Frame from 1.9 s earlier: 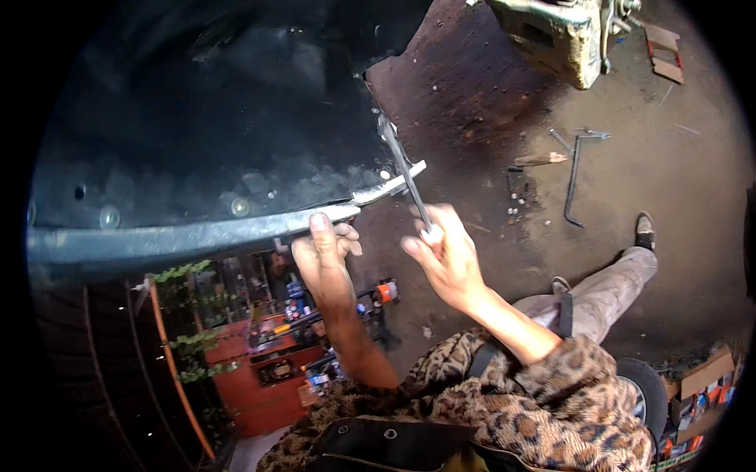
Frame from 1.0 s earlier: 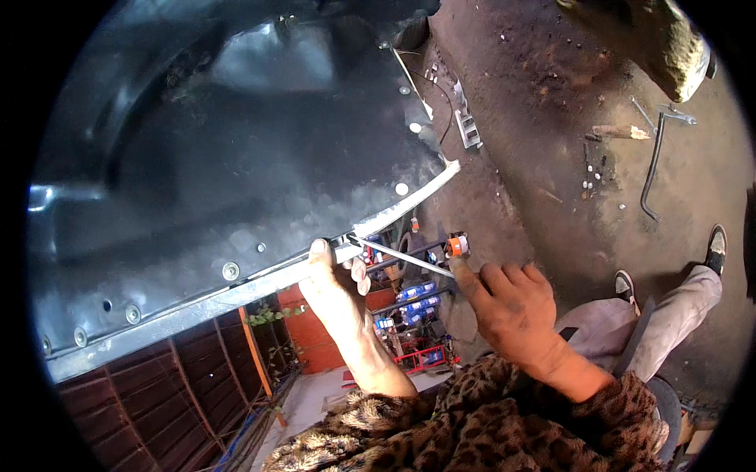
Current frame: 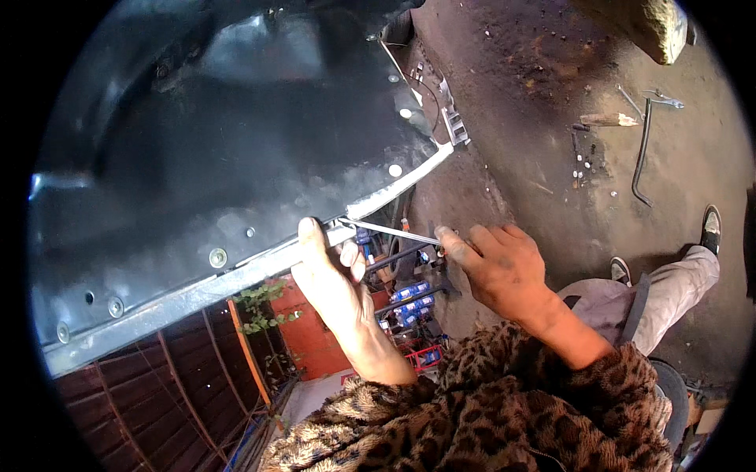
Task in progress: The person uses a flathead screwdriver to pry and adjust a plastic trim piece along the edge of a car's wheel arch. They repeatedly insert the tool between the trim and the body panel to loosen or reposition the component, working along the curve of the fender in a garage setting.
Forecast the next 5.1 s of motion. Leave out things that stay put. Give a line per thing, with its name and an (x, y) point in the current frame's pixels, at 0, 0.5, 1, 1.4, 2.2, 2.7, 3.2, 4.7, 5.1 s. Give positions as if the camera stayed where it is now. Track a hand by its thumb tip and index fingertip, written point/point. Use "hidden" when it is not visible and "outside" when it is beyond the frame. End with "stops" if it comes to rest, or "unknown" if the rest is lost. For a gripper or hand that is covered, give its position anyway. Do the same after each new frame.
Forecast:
orange-handled flathead screwdriver: (435, 242) (454, 263) (447, 244) (456, 233) (467, 262) (460, 242) (452, 236) (431, 213) (427, 163)
dark plastic wheel arch trim: (183, 301) (184, 300) (186, 291) (201, 277) (244, 323) (234, 321) (235, 324) (235, 310) (228, 283)
left hand: (301, 224)/(321, 237) (319, 223)/(332, 225) (352, 218)/(348, 223) (374, 218)/(358, 213) (379, 224)/(357, 222) (357, 232)/(355, 227) (359, 241)/(336, 235) (347, 228)/(331, 217) (355, 195)/(351, 195)
right hand: (471, 265)/(448, 235) (499, 284)/(476, 248) (498, 269)/(474, 232) (505, 261)/(480, 219) (490, 288)/(477, 253) (507, 269)/(478, 226) (468, 253)/(455, 226) (509, 243)/(463, 195) (443, 201)/(463, 168)

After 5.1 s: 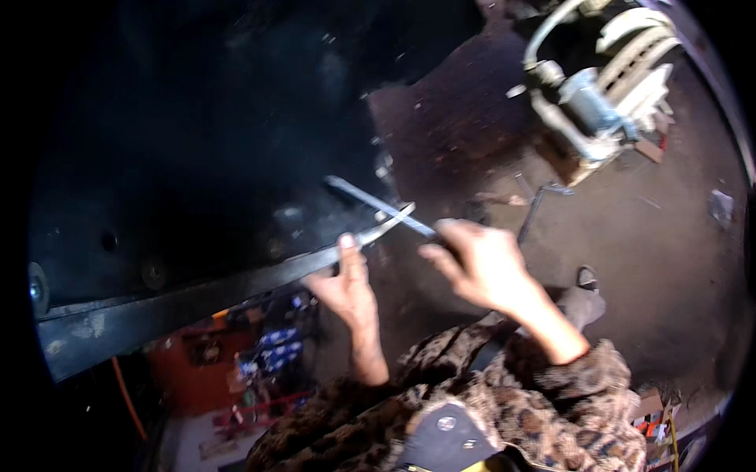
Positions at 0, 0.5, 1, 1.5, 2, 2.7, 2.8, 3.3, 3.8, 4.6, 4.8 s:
orange-handled flathead screwdriver: (419, 228) (327, 205) (366, 210) (349, 250) (356, 257) (372, 246) (368, 241) (370, 233) (312, 237) (289, 340) (264, 396)
dark plastic wheel arch trim: (189, 304) (201, 104) hidden (312, 60) (335, 150) (407, 89) (387, 48) (153, 164) (85, 231) outside outside
left hand: (347, 240)/(335, 241) (332, 240)/(303, 237) (360, 231)/(345, 238) (346, 239)/(338, 242) (354, 238)/(340, 247) (308, 254)/(335, 271) (301, 253)/(332, 269) (261, 266)/(301, 270) (257, 266)/(286, 255) (287, 251)/(312, 259) (280, 273)/(310, 271)
right hand: (430, 252)/(440, 234) (324, 242)/(335, 231) (344, 227)/(345, 225) (326, 252)/(330, 232) (337, 251)/(345, 237) (347, 242)/(352, 235) (342, 244)/(347, 234) (329, 253)/(340, 232) (289, 279)/(292, 234) (301, 313)/(279, 302) (272, 374)/(249, 370)

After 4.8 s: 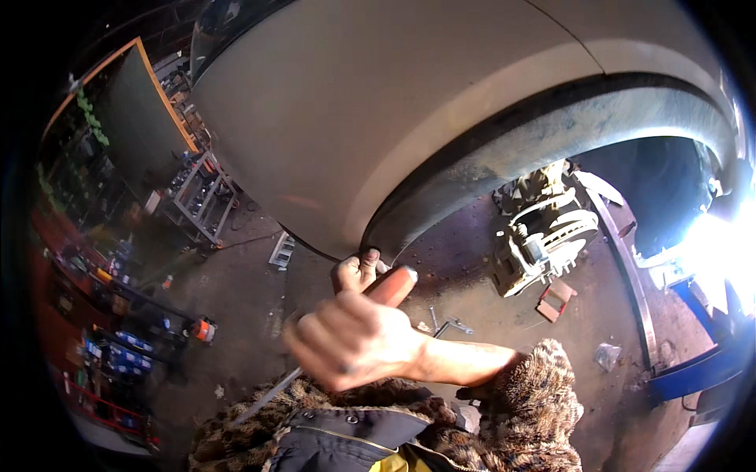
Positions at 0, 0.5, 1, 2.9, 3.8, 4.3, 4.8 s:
orange-handled flathead screwdriver: (298, 372) (305, 356) (419, 284) (424, 274) (411, 257) (510, 352) (546, 351)
dark plastic wheel arch trim: (543, 132) (561, 125) (403, 136) (509, 168) (534, 134) (676, 105) (676, 105)
left hand: (369, 261)/(375, 276) (371, 260)/(379, 279) (356, 245)/(361, 273) (387, 260)/(381, 269) (370, 261)/(377, 273) (314, 250)/(332, 266) (279, 257)/(282, 254)
right hand: (323, 347)/(313, 327) (315, 324)/(310, 312) (382, 298)/(396, 289) (392, 268)/(395, 273) (385, 269)/(391, 271) (507, 342)/(503, 343) (548, 342)/(544, 341)

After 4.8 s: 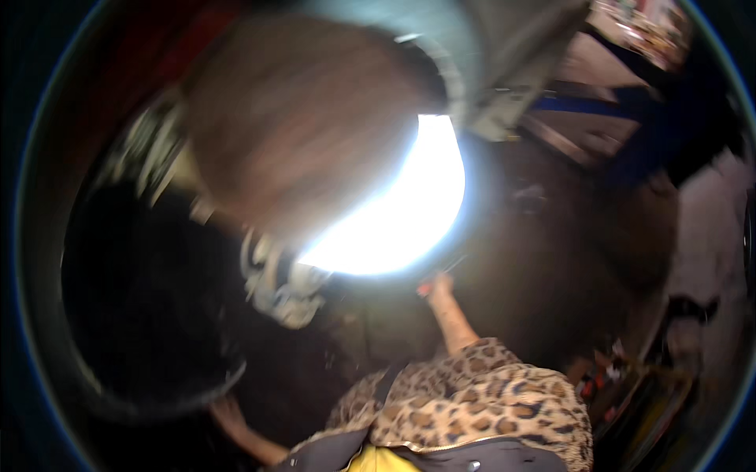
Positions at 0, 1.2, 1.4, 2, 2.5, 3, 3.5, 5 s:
orange-handled flathead screwdriver: (439, 278) (442, 299) (450, 296) (492, 287) (545, 237) (557, 109) (529, 70) (532, 67)
left hand: (204, 405)/(206, 397) (206, 397)/(213, 389) (206, 404)/(213, 392) (205, 394)/(210, 394) (352, 271)/(347, 267) (461, 182)/(456, 184) (481, 198)/(476, 203) (532, 144)/(524, 145)
right hand: (434, 269)/(430, 271) (438, 291)/(437, 295) (447, 288)/(446, 290) (489, 280)/(486, 281) (542, 236)/(538, 236) (556, 119)/(556, 115) (526, 76)/(523, 74) (551, 118)/(554, 114)

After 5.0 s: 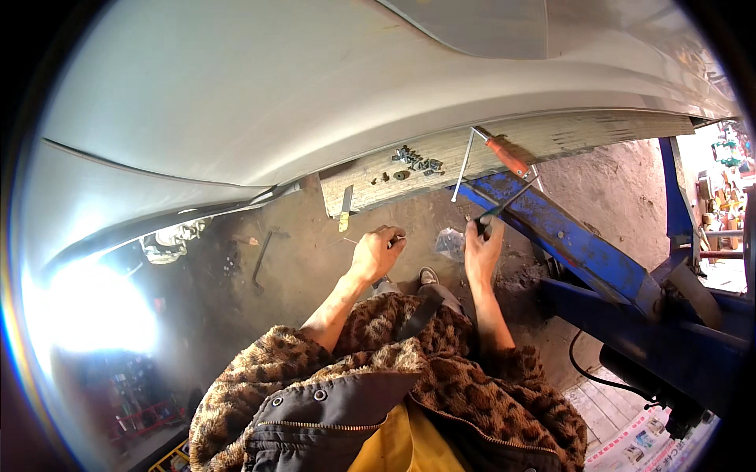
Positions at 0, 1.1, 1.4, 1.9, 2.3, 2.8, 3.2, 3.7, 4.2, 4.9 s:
green-handled screwdriver: (499, 209) (487, 259) (438, 209) (424, 175) (427, 172) (422, 178) (410, 207) (410, 220) (344, 267) (253, 401)
small screw with washer: hidden hidden hidden hidden (394, 182) (394, 212) (399, 215) (400, 241) (333, 284) (221, 401)
left hand: (404, 242)/(401, 235) (395, 174)/(392, 166) (366, 170)/(364, 168) (405, 207)/(407, 191) (391, 204)/(393, 183) (391, 211)/(394, 207) (395, 213)/(399, 210) (396, 233)/(401, 237) (324, 282)/(329, 281) (219, 404)/(221, 399)
right hand: (472, 223)/(483, 221) (453, 266)/(453, 266) (443, 219)/(452, 206) (441, 186)/(442, 164) (442, 183)/(445, 165) (438, 185)/(439, 170) (411, 219)/(413, 209) (407, 238)/(410, 231) (348, 293)/(348, 274) (269, 407)/(251, 398)

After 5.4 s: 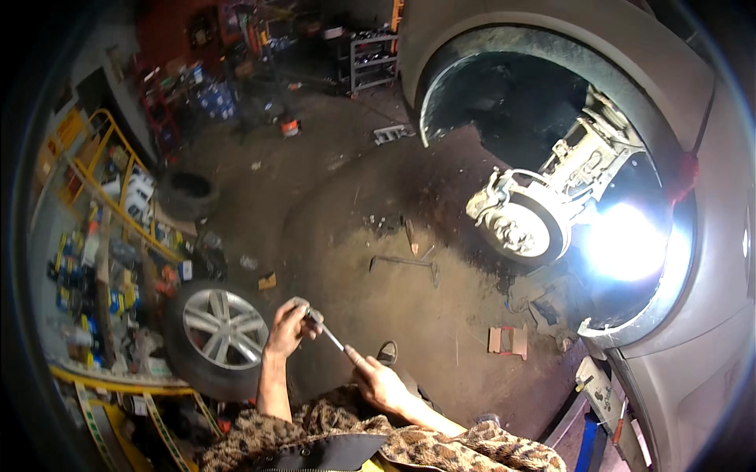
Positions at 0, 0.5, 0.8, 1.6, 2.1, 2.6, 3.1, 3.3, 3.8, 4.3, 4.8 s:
green-handled screwdriver: (343, 348) (324, 290) (361, 248) (376, 207) (376, 196) (411, 226) (428, 203) (428, 183) (423, 186) (430, 175) (431, 172)
dark plastic wheel arch trim: (597, 65) (597, 65) (597, 65) (597, 65) (597, 65) (597, 65) (597, 65) (533, 61) (519, 78) (515, 80) (510, 82)
small screw with washer: (310, 314) (285, 249) (356, 205) (402, 159) (385, 135) (431, 171) (434, 153) (432, 135) (421, 142) (418, 132) (416, 130)
left hand: (301, 305)/(307, 309) (287, 245)/(290, 246) (353, 195)/(359, 199) (395, 156)/(405, 158) (387, 144)/(401, 152) (397, 147)/(397, 163) (389, 126)/(394, 139) (407, 112)/(412, 126) (411, 119)/(409, 134) stops
right hand: (357, 378)/(351, 347) (342, 312)/(330, 297) (359, 264)/(360, 248) (360, 224)/(377, 224) (370, 219)/(377, 214) (405, 248)/(405, 237) (433, 225)/(422, 220) (434, 204)/(424, 199) (429, 206)/(423, 203) (442, 189)/(434, 192) (436, 188)/(440, 190)

